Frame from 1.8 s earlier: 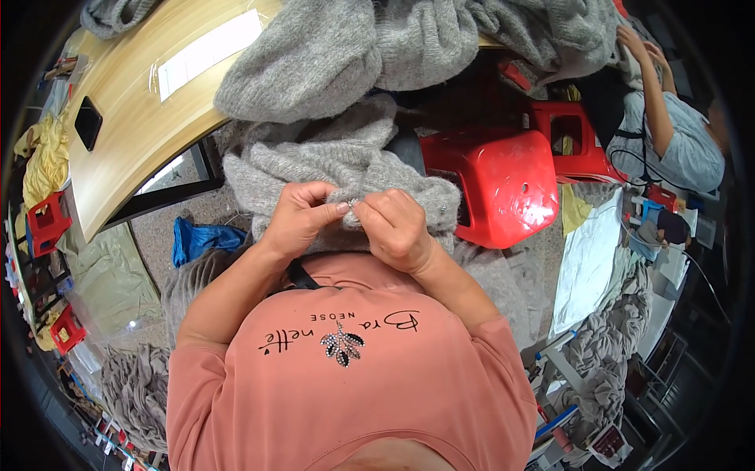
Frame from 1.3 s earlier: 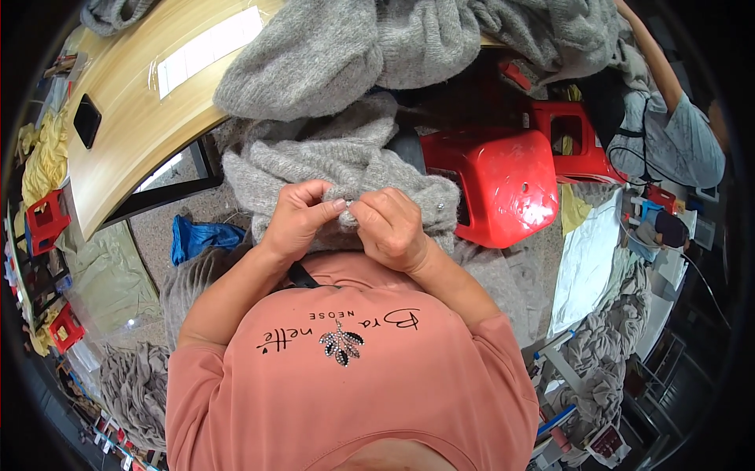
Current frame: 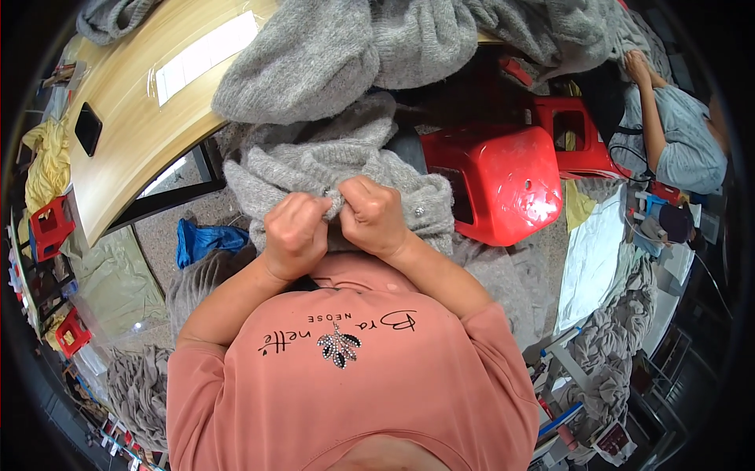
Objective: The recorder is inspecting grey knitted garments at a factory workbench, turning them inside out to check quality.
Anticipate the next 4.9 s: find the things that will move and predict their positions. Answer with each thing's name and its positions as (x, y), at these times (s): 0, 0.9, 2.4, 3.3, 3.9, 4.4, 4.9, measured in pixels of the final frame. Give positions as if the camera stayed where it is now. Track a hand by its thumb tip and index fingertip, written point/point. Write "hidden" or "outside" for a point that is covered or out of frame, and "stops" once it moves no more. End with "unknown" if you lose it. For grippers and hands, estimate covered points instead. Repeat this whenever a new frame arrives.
left hand: (317, 215)/(328, 204) (338, 210)/(340, 207) (352, 201)/(350, 203) (347, 206)/(349, 198) (345, 210)/(346, 204) (335, 211)/(341, 201) (339, 202)/(344, 197)
right hand: (349, 202)/(350, 200) (360, 202)/(353, 195) (375, 219)/(368, 208) (374, 206)/(361, 201) (374, 208)/(357, 197) (368, 211)/(360, 200) (368, 196)/(362, 187)

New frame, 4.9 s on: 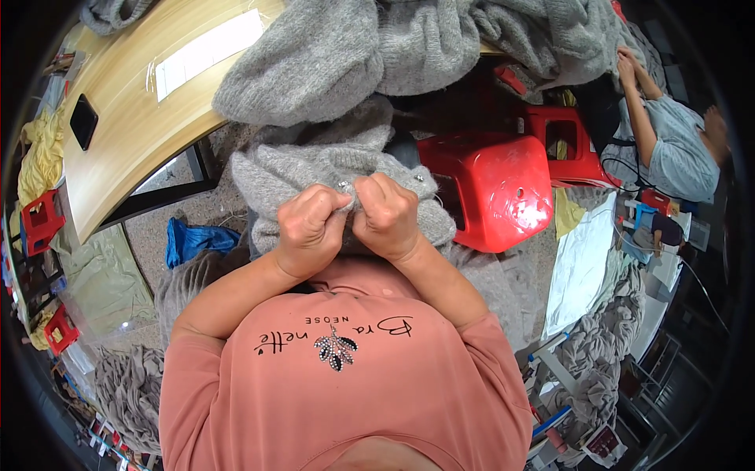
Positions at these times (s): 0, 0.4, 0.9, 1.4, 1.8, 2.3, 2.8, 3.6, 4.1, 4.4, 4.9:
left hand: (339, 206)/(344, 202) (317, 193)/(321, 183) (335, 211)/(332, 217) (287, 181)/(288, 181) (289, 180)/(291, 176) (313, 174)/(315, 172) (338, 206)/(338, 209) (332, 206)/(331, 198) (325, 204)/(326, 196) (321, 208)/(322, 201) (317, 214)/(322, 208)
right hand: (366, 201)/(361, 192) (399, 196)/(393, 177) (354, 206)/(359, 197) (394, 194)/(382, 175) (397, 191)/(392, 178) (388, 225)/(380, 210) (359, 220)/(353, 211) (363, 210)/(344, 193) (348, 217)/(348, 213) (351, 223)/(344, 211) (346, 219)/(331, 210)

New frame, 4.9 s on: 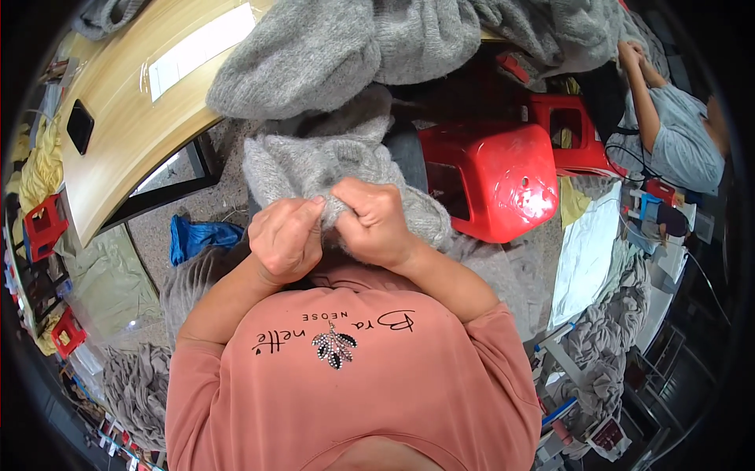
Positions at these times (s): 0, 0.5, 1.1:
grey knitted cardigan: (330, 171) (329, 185) (366, 221)
left hand: (315, 208)/(319, 202) (337, 232)/(331, 227) (349, 274)/(350, 274)
right hand: (345, 212)/(330, 202) (367, 238)/(352, 226) (377, 270)/(352, 261)

